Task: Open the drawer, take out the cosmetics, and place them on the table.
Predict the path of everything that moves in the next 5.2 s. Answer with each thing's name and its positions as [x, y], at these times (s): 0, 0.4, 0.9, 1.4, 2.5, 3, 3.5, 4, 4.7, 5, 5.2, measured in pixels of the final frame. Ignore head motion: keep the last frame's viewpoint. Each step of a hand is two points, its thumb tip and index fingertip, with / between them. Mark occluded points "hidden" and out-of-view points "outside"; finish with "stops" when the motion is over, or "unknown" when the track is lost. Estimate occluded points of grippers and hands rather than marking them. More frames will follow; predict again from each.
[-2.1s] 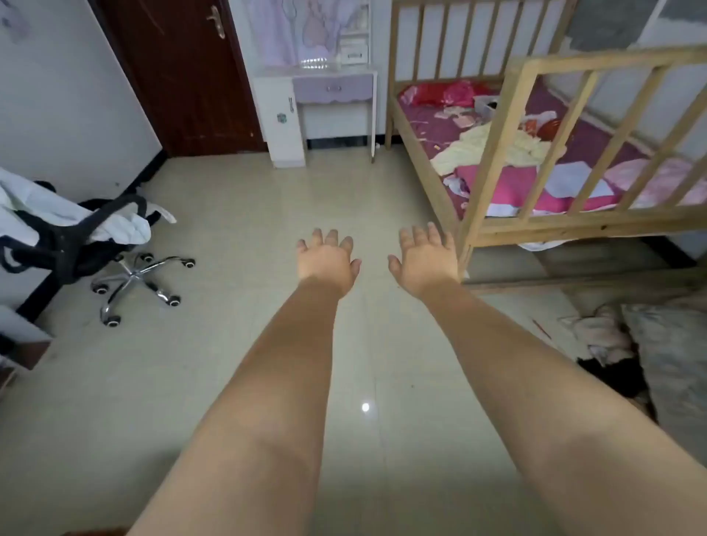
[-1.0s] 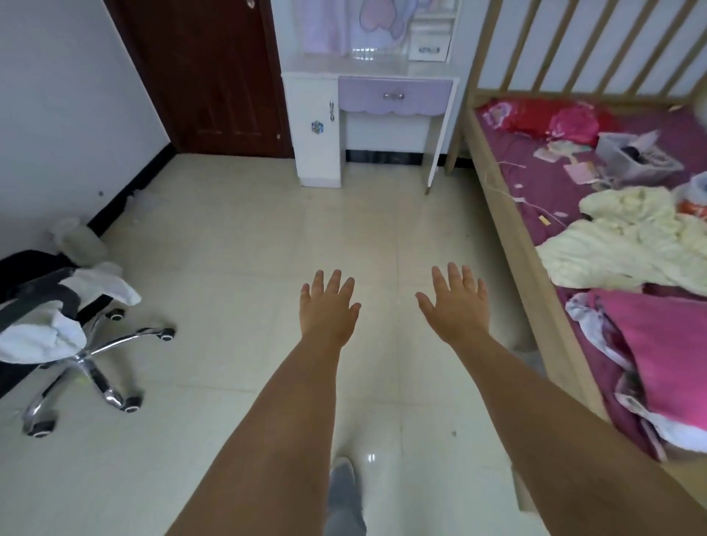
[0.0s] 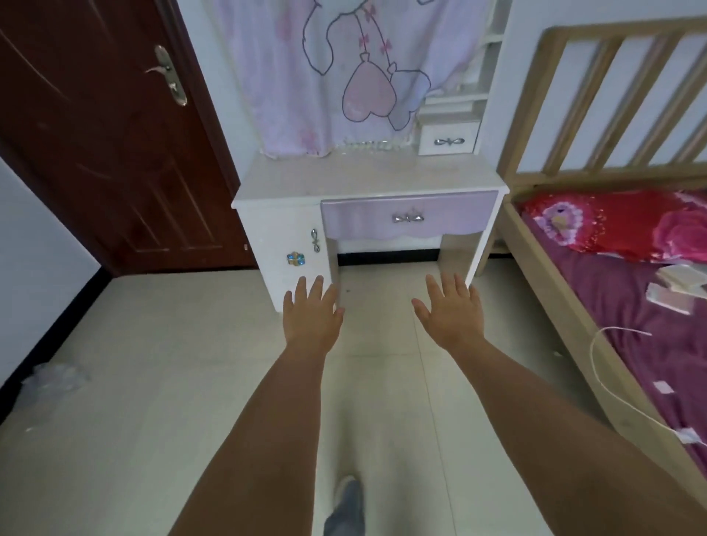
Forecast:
lilac vanity drawer: [408, 217] [408, 217] [408, 217] [410, 219] [412, 218] [416, 222] [413, 230] [410, 236] stops
rounded white cosmetic bottle: hidden hidden hidden hidden [346, 198] [346, 198] [346, 198] [339, 218] [310, 190] [259, 179] [252, 180]
rectangular mirrored makeup case: hidden hidden hidden hidden [364, 193] [364, 193] [364, 193] [355, 215] [337, 181] [287, 171] [270, 178]
left hand: [340, 301]/[333, 275] [359, 212]/[356, 202] [361, 198]/[358, 189] [356, 214]/[353, 207] [351, 241]/[355, 229] [353, 249]/[357, 237] [360, 250]/[358, 243] [343, 242]/[336, 238] [319, 211]/[304, 202] [266, 193]/[251, 181] [259, 191]/[246, 178]
right hand: [416, 298]/[428, 271] [409, 213]/[423, 209] [407, 209]/[412, 219] [399, 225]/[400, 221] [406, 236]/[407, 225] [408, 243]/[409, 231] [393, 244]/[400, 239] [370, 255]/[359, 242] [344, 206]/[341, 200] [297, 187]/[292, 181] [280, 190]/[276, 189]

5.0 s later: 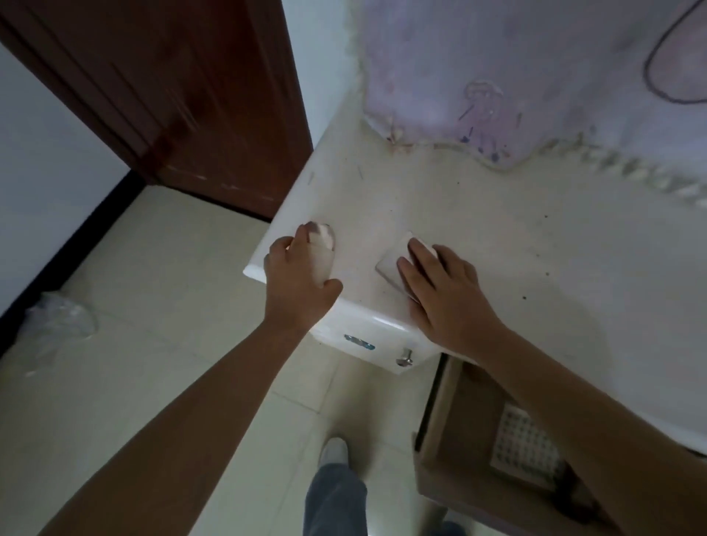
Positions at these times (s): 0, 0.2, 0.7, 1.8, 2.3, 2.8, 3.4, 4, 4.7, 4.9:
rounded white cosmetic bottle: [318, 250] [306, 223] [303, 222] hidden hidden [297, 240] stops
rectangular mirrored makeup case: [403, 266] [351, 249] [363, 254] stops
clear false eyelash tray: [530, 445] [530, 445] hidden [558, 455] [580, 467] [535, 333] [469, 300] [444, 285] stops
rectangular foundation bottle with black cap: [602, 455] [602, 455] [602, 455] [633, 483] outside [692, 397] [566, 307] [564, 320] stops
rounded pink compact: [504, 381] [504, 381] [504, 381] [504, 381] [504, 381] hidden hidden hidden [548, 466] [645, 468]
square mauve eyeshadow case with lettering: hidden hidden hidden hidden hidden hidden hidden [620, 500] [600, 493] [673, 501]
left hand: [329, 282]/[304, 228] [320, 249]/[299, 199] [331, 264]/[319, 230] [514, 460]/[545, 409] [544, 505]/[565, 422] [496, 383]/[530, 290] [432, 330]/[467, 253] [502, 415]/[508, 365] [543, 494]/[548, 430] [621, 518]/[636, 433]
right hand: [412, 299]/[406, 261] [367, 280]/[361, 252] [375, 278]/[381, 256] [613, 488]/[648, 474] [689, 535]/outside [685, 416]/outside [554, 314]/[574, 283] [628, 502]/[621, 518] [595, 477]/[627, 471] [650, 513]/[675, 494]

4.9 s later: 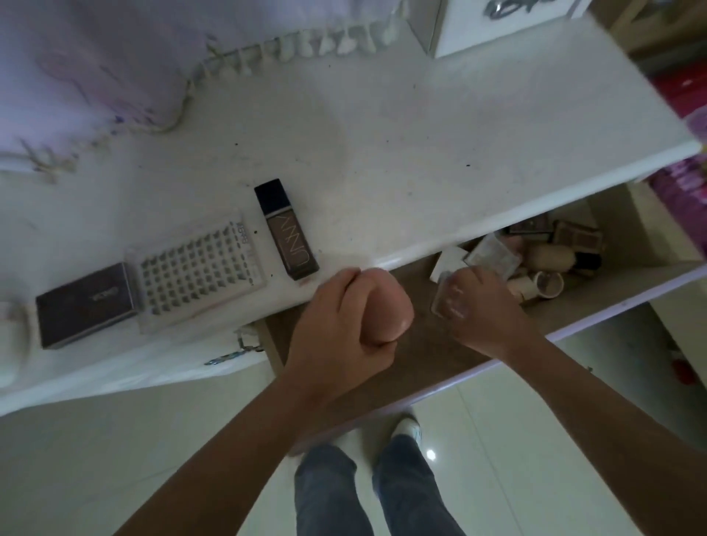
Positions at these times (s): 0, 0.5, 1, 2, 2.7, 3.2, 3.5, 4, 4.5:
rounded pink compact: [381, 306] [345, 230] [335, 230] stops
square mauve eyeshadow case with lettering: [451, 298] [389, 207] [396, 204] stops
small clear square highlighter case: [447, 266] [447, 266] [447, 266] [468, 283] [446, 189] stops
clear pale eyeshadow palette: [494, 256] [492, 258] [491, 260] [536, 269] [501, 171] stops
square silver compact: [456, 268] [456, 268] [456, 268] [456, 268] [448, 263] [456, 291] [471, 299] [574, 183] [560, 148]
peach cosmetic tube: [521, 290] [521, 290] [521, 290] [521, 290] [521, 290] [490, 307] [533, 294] [658, 138] [608, 125]
left hand: [393, 355]/[369, 282] [347, 262]/[349, 202] [416, 321]/[415, 310] [480, 292]/[473, 249] [471, 317]/[477, 283] [450, 307]/[446, 289] [488, 319]/[467, 255] [592, 177]/[575, 97] [576, 171]/[553, 111]
right hand: [443, 319]/[451, 292] [405, 214]/[376, 186] [505, 245]/[503, 225] [555, 299]/[534, 250] [565, 240]/[555, 210] [513, 293]/[505, 282] [531, 298]/[525, 283] [669, 108]/[655, 105] [592, 97]/[583, 95]

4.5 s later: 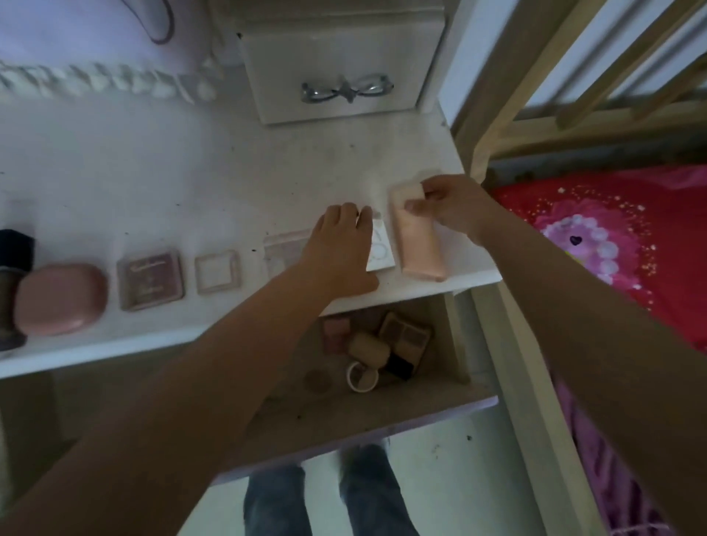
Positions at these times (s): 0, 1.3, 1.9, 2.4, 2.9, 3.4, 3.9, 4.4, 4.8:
square silver compact: [373, 243] [357, 245] stops
oval beige bottle with black cap: [373, 351] [323, 342] [333, 150] [349, 150] [361, 146] stops
brown contour palette: [404, 337] [402, 355] [423, 138] [412, 147] [422, 142] stops
small pink blush case: [336, 335] [336, 335] [336, 335] [336, 335] [336, 335] [339, 325] [335, 360] [255, 189] [267, 172]
small round white jar: [362, 376] [362, 376] [362, 376] [362, 376] [357, 372] [403, 349] [390, 280] [310, 168] [310, 159]
left hand: [374, 274]/[367, 204] [340, 355]/[318, 310] [355, 159]/[325, 121] [364, 150]/[337, 120] [297, 412]/[296, 388] [332, 345]/[337, 325] [335, 388]/[328, 350] [248, 207]/[239, 167] [256, 195]/[260, 157]
right hand: [401, 200]/[403, 193] [405, 386]/[391, 325] [433, 170]/[417, 129] [420, 161]/[407, 137] [346, 386]/[359, 369] [395, 365]/[395, 325] [376, 309]/[369, 264] [309, 179]/[306, 157] [313, 176]/[313, 154]

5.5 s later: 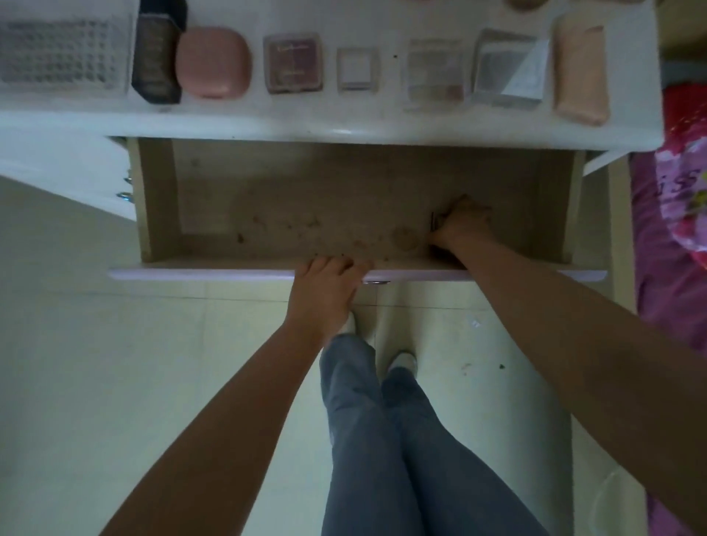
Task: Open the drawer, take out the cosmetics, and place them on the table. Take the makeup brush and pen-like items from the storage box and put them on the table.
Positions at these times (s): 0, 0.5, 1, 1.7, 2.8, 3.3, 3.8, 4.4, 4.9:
lilac vanity drawer: [359, 216] [359, 216] [359, 216] [360, 215] [373, 170] [367, 161] [350, 155] [123, 196] hidden
dark nine-pan eyeshadow palette: [446, 232] [378, 86] outside outside outside outside outside hidden hidden
left hand: [339, 307]/[360, 280] [311, 264]/[294, 252] [265, 267]/[273, 254] [290, 316]/[313, 293] [314, 182]/[312, 116] [302, 209]/[305, 160] [283, 136]/[297, 69] outside outside
right hand: [426, 230]/[463, 203] [354, 97]/[360, 43] outside [426, 274]/[437, 270] [428, 165]/[459, 118] [430, 145]/[462, 123] [431, 167]/[443, 114] outside outside

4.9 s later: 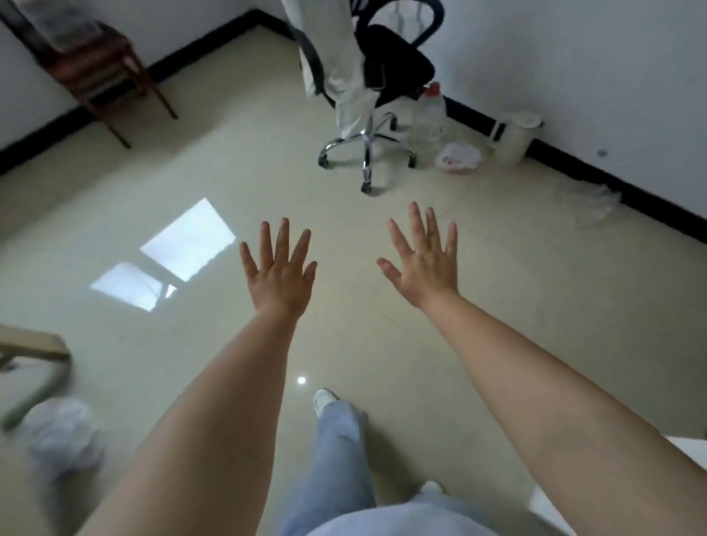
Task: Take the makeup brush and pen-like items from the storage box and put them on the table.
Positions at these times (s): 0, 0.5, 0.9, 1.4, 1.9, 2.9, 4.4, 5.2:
clear plastic organizer drawer: [75, 36] [75, 36] [75, 36] [75, 36] [75, 36] [75, 36] [90, 31] [96, 37]
left hand: [313, 258]/[303, 222] [168, 182]/[156, 165] [171, 134]/[163, 133] [86, 69]/[80, 68] [46, 22]/[36, 22] outside [30, 19]/[32, 11] [39, 27]/[37, 17]
right hand: [379, 257]/[390, 215] [221, 156]/[226, 136] [216, 115]/[223, 109] [114, 53]/[122, 50] [66, 13]/[75, 10] outside [56, 3]/[61, 12] [64, 11]/[61, 11]

